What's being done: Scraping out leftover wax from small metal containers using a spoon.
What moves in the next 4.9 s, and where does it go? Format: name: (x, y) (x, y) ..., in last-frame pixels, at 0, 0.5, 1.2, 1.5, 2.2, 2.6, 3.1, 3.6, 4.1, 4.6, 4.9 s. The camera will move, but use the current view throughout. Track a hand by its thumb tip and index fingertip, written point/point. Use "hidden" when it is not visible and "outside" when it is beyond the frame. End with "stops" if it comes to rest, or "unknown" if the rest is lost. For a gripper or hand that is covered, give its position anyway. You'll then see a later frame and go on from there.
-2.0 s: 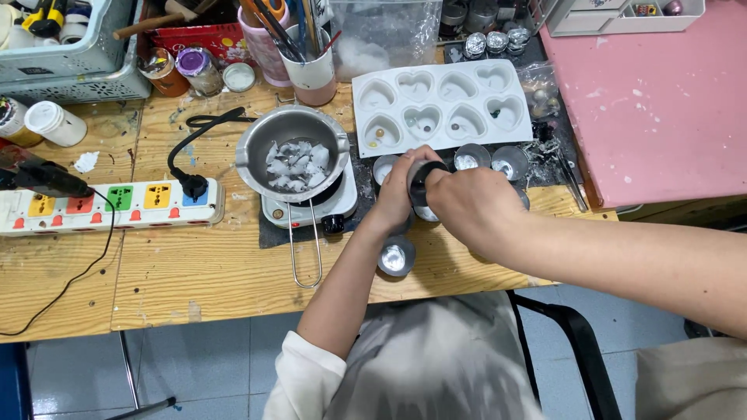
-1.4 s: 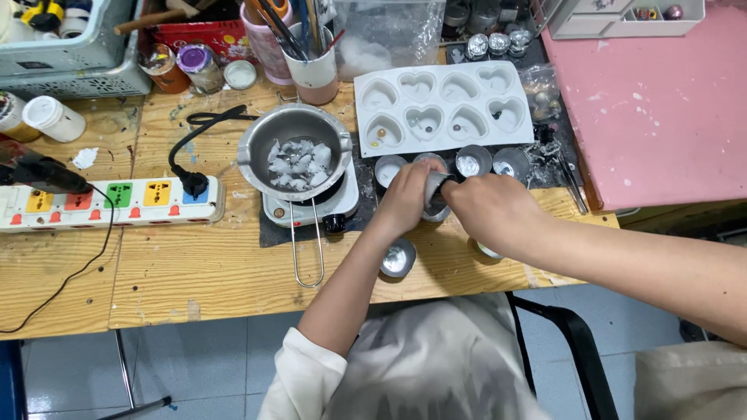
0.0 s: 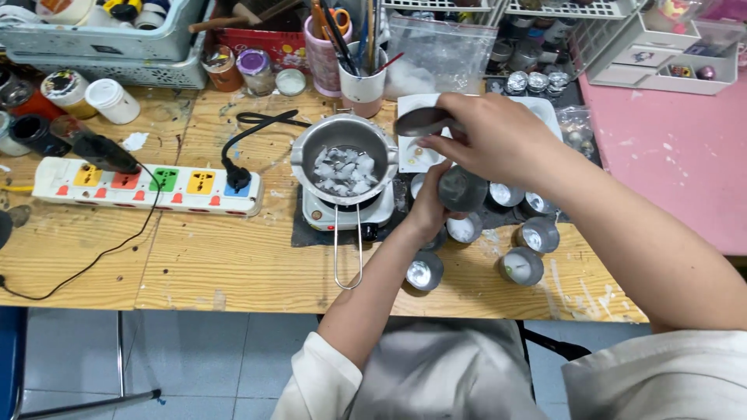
metal spoon: (423, 121) (379, 132) (515, 160) (532, 191) (539, 286) (524, 295) (517, 289) (524, 291) (556, 295) (553, 246) (484, 229)
small metal cup: (462, 189) (462, 193) (494, 198) (506, 220) stops
small metal cup: (423, 272) (423, 272) (423, 272) (423, 272) (422, 267) (431, 265) (463, 256) (467, 262) stops
small metal cup with wax: (522, 266) (522, 266) (522, 266) (522, 266) (522, 266) (522, 266) (522, 266) (522, 266) (546, 251) (497, 198) (488, 192)
small green bead: hidden (516, 262) (516, 262) (516, 262) (516, 262) (516, 262) (516, 262) (516, 262) (541, 250) (490, 199) (490, 200)
left hand: (441, 164)/(466, 173) (445, 161)/(468, 172) (477, 164)/(499, 173) (486, 175)/(487, 170) (451, 293)/(436, 265) (445, 289)/(443, 280) (477, 281)/(476, 267) (495, 248)/(501, 230) (492, 232)/(499, 224) (485, 174)/(509, 186) (467, 166)/(492, 179)
right hand: (420, 146)/(445, 126) (385, 150)/(382, 140) (510, 181)/(513, 168) (532, 207)/(541, 197) (539, 301)/(534, 276) (540, 298)/(521, 277) (531, 290)/(514, 268) (538, 293)/(523, 271) (548, 290)/(551, 271) (541, 243)/(545, 219) (500, 225)/(484, 193)

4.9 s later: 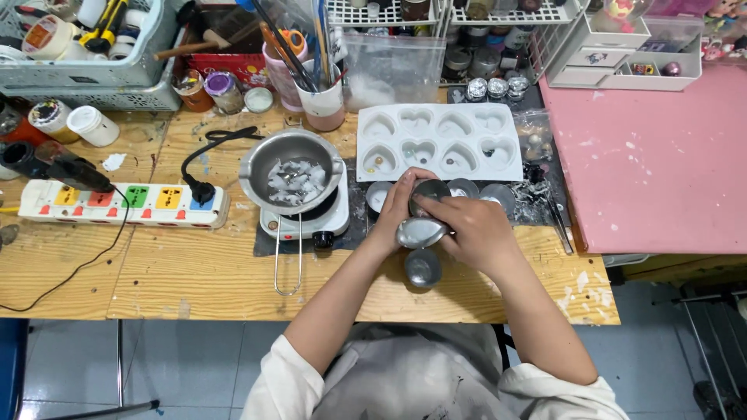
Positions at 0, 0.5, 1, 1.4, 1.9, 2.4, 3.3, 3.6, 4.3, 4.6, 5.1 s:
metal spoon: (420, 232) (421, 238) (443, 231) (442, 216) (548, 166) (562, 160) (455, 179) (428, 191) (413, 191) (414, 200) (413, 199)
small metal cup with wax: (430, 196) (424, 197) (419, 198) (434, 192) (417, 195) (431, 198) (416, 187) (414, 184) (406, 191) (409, 198) (414, 199)
small green bead: (423, 203) (420, 205) (417, 207) hidden hidden hidden (534, 183) stops
left hand: (406, 172)/(434, 183) (397, 173)/(427, 185) (392, 171)/(423, 180) (410, 173)/(434, 178) (394, 169)/(423, 177) (411, 172)/(436, 182) (393, 167)/(420, 169) (384, 168)/(409, 166) (381, 183)/(405, 169) (382, 183)/(411, 178) (391, 174)/(415, 186)
right hand: (438, 227)/(416, 197) (426, 228)/(412, 202) (433, 220)/(430, 200) (446, 213)/(437, 194) (520, 175)/(532, 159) (533, 161)/(538, 159) (465, 188)/(459, 185) (449, 200)/(460, 196) (443, 199)/(443, 191) (441, 206)/(436, 194) (441, 212)/(437, 203)

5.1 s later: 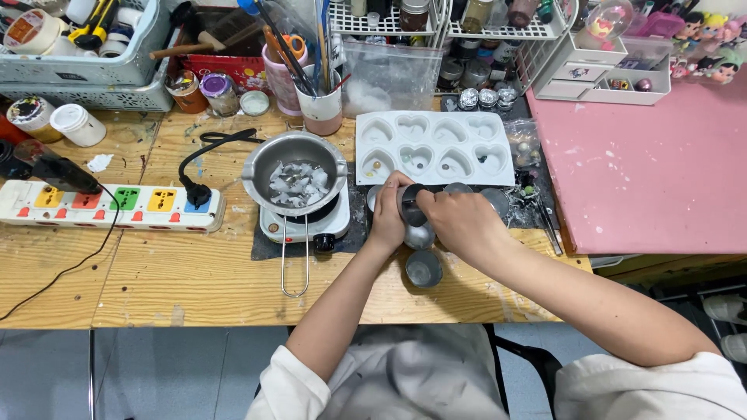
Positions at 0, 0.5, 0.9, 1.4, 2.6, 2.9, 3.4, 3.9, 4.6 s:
metal spoon: (413, 203) (417, 202) (421, 203) (423, 204) (417, 181) (413, 187) (407, 190) (410, 201) (421, 206)
left hand: (391, 179)/(412, 191) (389, 192)/(404, 192) (406, 183)/(416, 202) (399, 174)/(415, 192) (385, 174)/(411, 168) (385, 173)/(414, 170) (377, 179)/(408, 179) (397, 175)/(422, 190) (398, 181)/(418, 191)
right hand: (440, 216)/(437, 208) (438, 215)/(438, 209) (446, 218)/(442, 211) (440, 213)/(443, 213) (429, 184)/(449, 179) (448, 195)/(447, 189) (434, 204)/(433, 196) (435, 212)/(435, 204) (444, 224)/(436, 210)

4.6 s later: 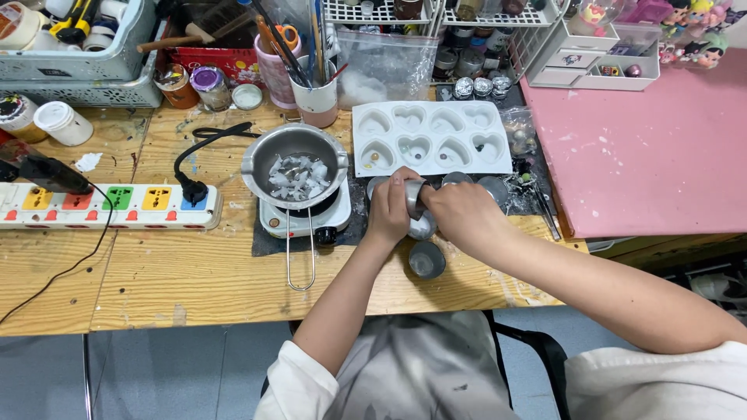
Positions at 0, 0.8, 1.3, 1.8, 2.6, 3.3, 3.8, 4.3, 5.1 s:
metal spoon: (420, 198) (432, 195) (399, 167) (325, 136) (411, 186) (417, 197) (411, 192) (402, 172) (387, 137)
small metal cup with wax: (414, 198) (422, 195) (397, 182) (402, 184) (409, 186) (410, 196) (409, 195) (418, 195) (405, 180)
left hand: (396, 174)/(416, 183) (408, 174)/(421, 179) (372, 164)/(402, 176) (408, 190)/(408, 172) (379, 160)/(411, 173) (394, 172)/(414, 186) (392, 166)/(415, 180) (403, 176)/(416, 181) (377, 167)/(402, 161)
right hand: (443, 216)/(435, 202) (434, 202)/(437, 202) (404, 174)/(423, 191) (325, 166)/(348, 126) (448, 193)/(448, 189) (443, 202)/(442, 194) (437, 209)/(436, 202) (437, 210)/(440, 210) (391, 145)/(395, 160)

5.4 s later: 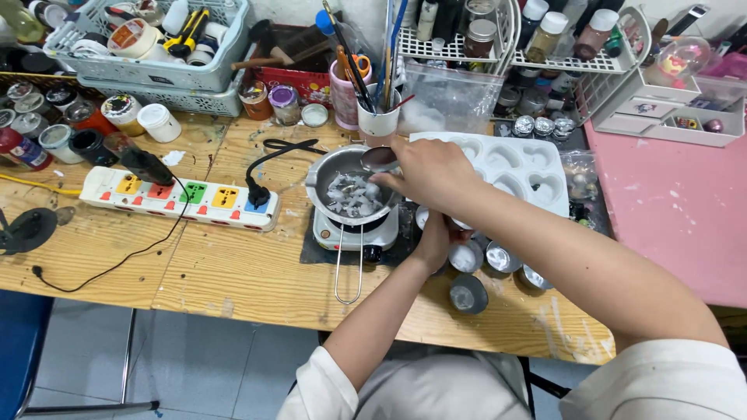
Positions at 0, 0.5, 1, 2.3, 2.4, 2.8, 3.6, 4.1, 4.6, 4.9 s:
metal spoon: (378, 157) (458, 177) (459, 209) (472, 232) (470, 230) (469, 227) (477, 220) (436, 171) (416, 170) (500, 176)
small metal cup with wax: (462, 209) (465, 212) (457, 212) (470, 239) (469, 235) (469, 227) (471, 215) stops
left hand: (437, 191)/(468, 210) (444, 187)/(474, 198) (433, 192)/(459, 193) (470, 208)/(479, 231) (471, 209)/(479, 234) (464, 199)/(479, 221) (456, 193)/(471, 203) (448, 194)/(459, 212) (447, 192)/(463, 205) (447, 185)/(475, 203)
right hand: (377, 179)/(402, 154) (468, 184)/(486, 182) (488, 225)/(491, 223) (490, 249)/(491, 245) (488, 249)/(492, 245) (493, 239)/(494, 235) (475, 220)/(478, 244) (444, 176)/(445, 188) (423, 176)/(435, 168) (511, 195)/(509, 182)

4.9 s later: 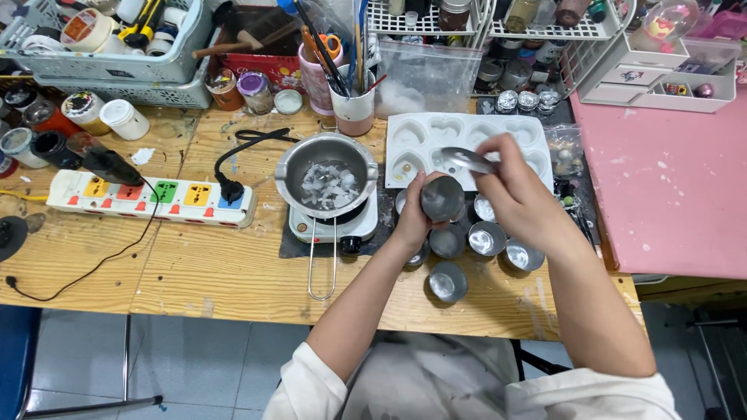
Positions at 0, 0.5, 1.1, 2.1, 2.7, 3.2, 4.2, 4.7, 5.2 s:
metal spoon: (467, 159) (483, 181) (480, 190) (462, 198) (468, 192) (464, 196) (468, 199) (462, 208) (464, 211)
small metal cup with wax: (442, 198) (443, 192) (467, 194) (444, 204) (440, 202) (450, 202) (444, 205) (453, 207) (459, 209)
left hand: (419, 169)/(450, 187) (421, 176)/(445, 175) (459, 186)/(465, 171) (420, 180)/(443, 188) (420, 176)/(447, 189) (429, 184)/(446, 185) (423, 177)/(445, 191) (442, 185)/(456, 195) (447, 185)/(460, 194)
right hand: (479, 177)/(477, 164) (495, 189)/(489, 176) (490, 203)/(489, 195) (478, 207)/(482, 213) (489, 201)/(489, 197) (486, 205)/(486, 194) (491, 201)/(489, 185) (477, 222)/(475, 213) (461, 223)/(463, 237)

